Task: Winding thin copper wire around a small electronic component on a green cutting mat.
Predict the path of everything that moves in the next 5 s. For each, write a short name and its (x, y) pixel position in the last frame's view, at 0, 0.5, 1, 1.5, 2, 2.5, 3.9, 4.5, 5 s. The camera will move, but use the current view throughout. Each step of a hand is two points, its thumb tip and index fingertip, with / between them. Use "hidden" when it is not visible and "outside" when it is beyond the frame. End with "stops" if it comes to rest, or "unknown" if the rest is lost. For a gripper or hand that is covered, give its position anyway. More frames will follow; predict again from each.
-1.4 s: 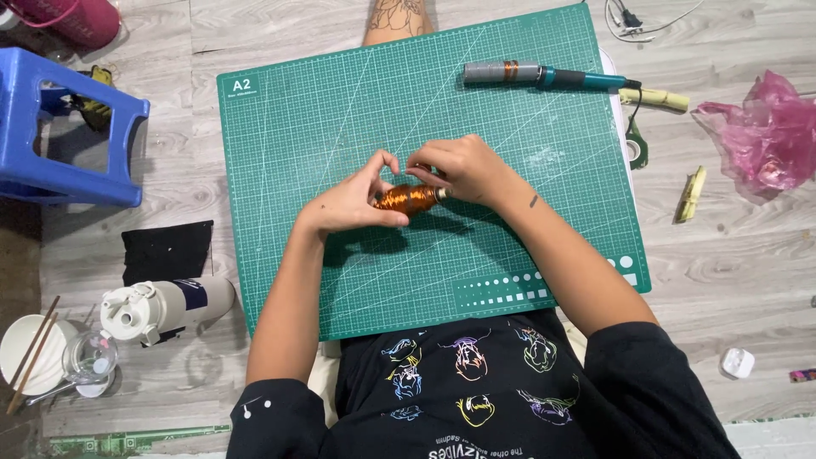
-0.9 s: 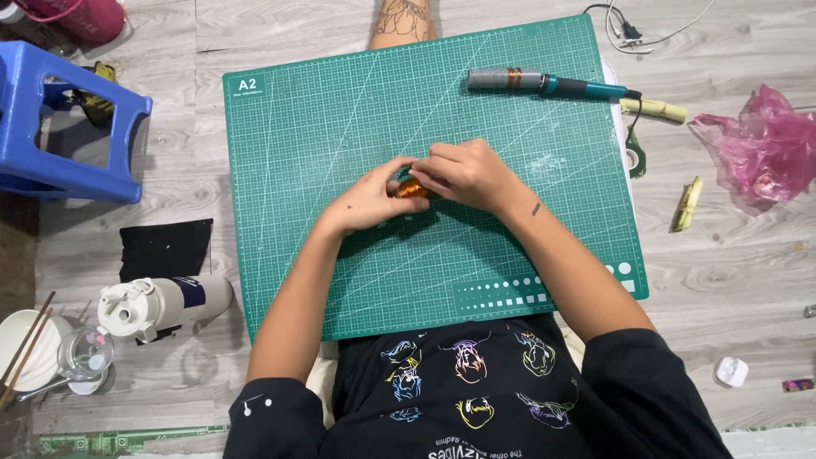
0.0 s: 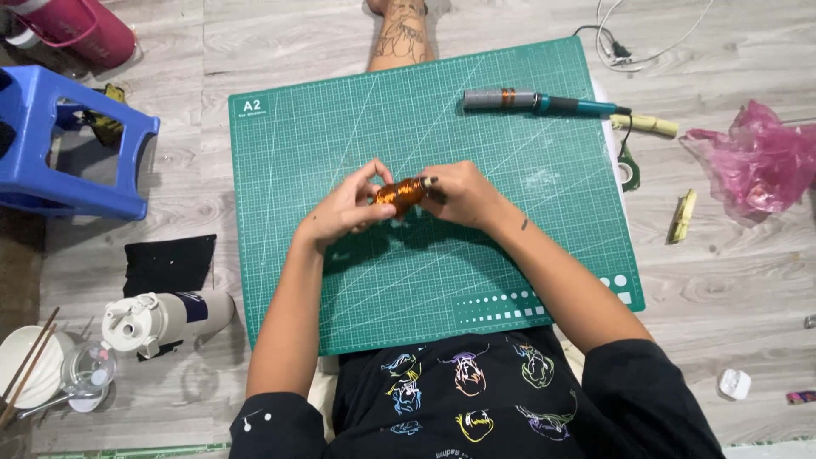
copper wire coil on a small component: (402, 194) (423, 231) (396, 165) (400, 204) (413, 211) (394, 163) (396, 181) (391, 186) (419, 223)
left hand: (399, 211)/(396, 185) (421, 246)/(415, 212) (397, 182)/(385, 160) (398, 225)/(393, 196) (416, 228)/(408, 201) (395, 179)/(385, 157) (405, 200)/(402, 182) (393, 206)/(390, 174) (406, 237)/(403, 215)

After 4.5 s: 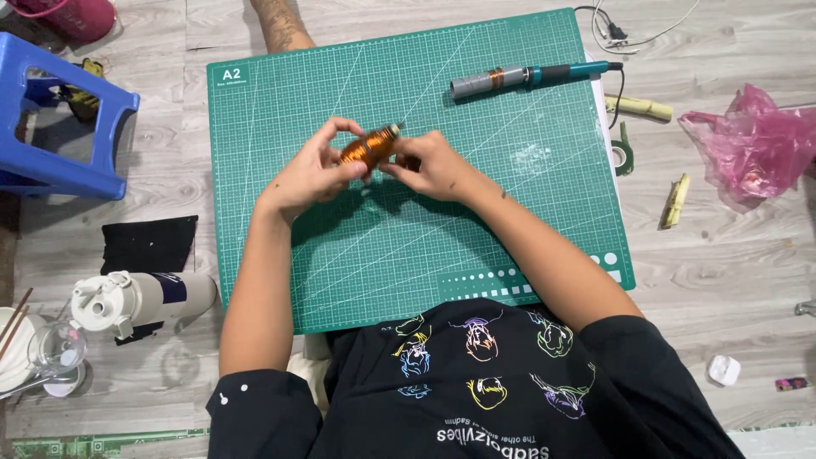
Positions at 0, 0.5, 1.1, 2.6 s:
copper wire coil on a small component: (369, 148) (400, 193) (362, 143) (365, 139)
left hand: (369, 168)/(368, 137) (386, 207)/(383, 184) (363, 161)/(346, 143) (376, 153)/(371, 144)
right hand: (385, 170)/(392, 170) (396, 155)/(398, 155) (383, 177)/(381, 173) (386, 175)/(383, 171)

